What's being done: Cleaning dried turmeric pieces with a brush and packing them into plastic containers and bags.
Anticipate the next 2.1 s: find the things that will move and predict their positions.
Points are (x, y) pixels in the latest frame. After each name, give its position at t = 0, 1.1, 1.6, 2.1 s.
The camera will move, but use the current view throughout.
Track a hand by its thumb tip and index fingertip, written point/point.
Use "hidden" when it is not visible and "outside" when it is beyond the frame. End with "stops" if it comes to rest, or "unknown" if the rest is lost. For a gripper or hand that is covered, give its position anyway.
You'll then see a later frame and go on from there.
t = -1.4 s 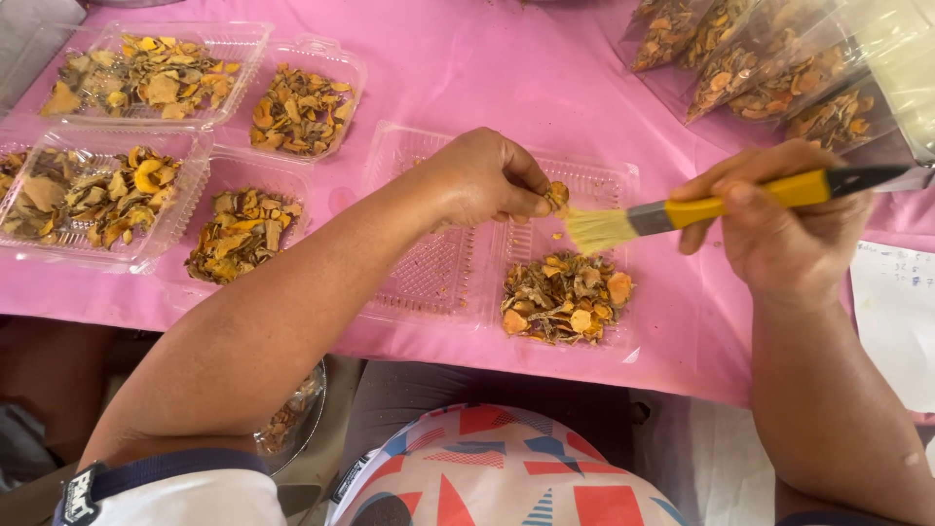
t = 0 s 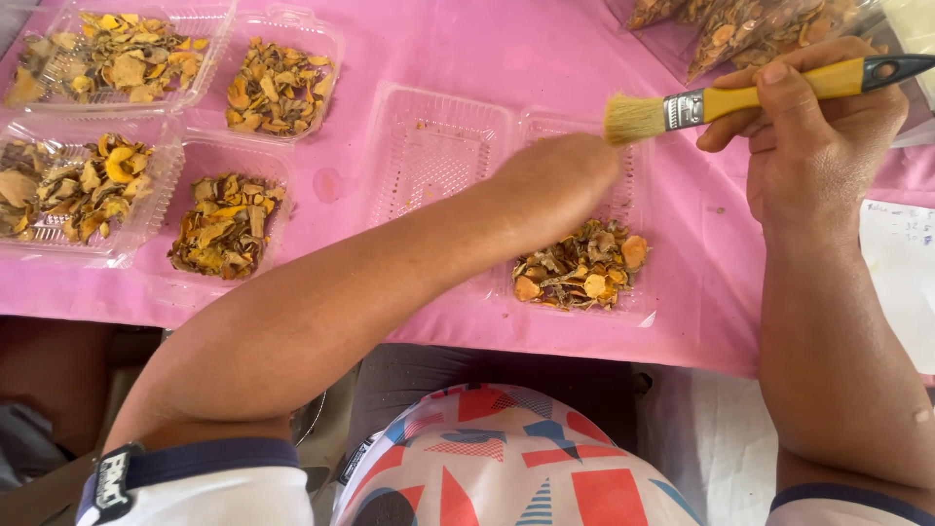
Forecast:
yellow-handled paintbrush: (752, 96) (760, 124) (746, 126) (749, 109)
dried turmeric piece: hidden (593, 195) (570, 155) (579, 179)
left hand: (579, 190)/(580, 196) (579, 179)/(582, 200) (576, 139)/(570, 149) (550, 155)/(559, 166)
right hand: (767, 62)/(769, 78) (784, 102)/(779, 107) (765, 94)/(769, 100) (744, 82)/(751, 93)

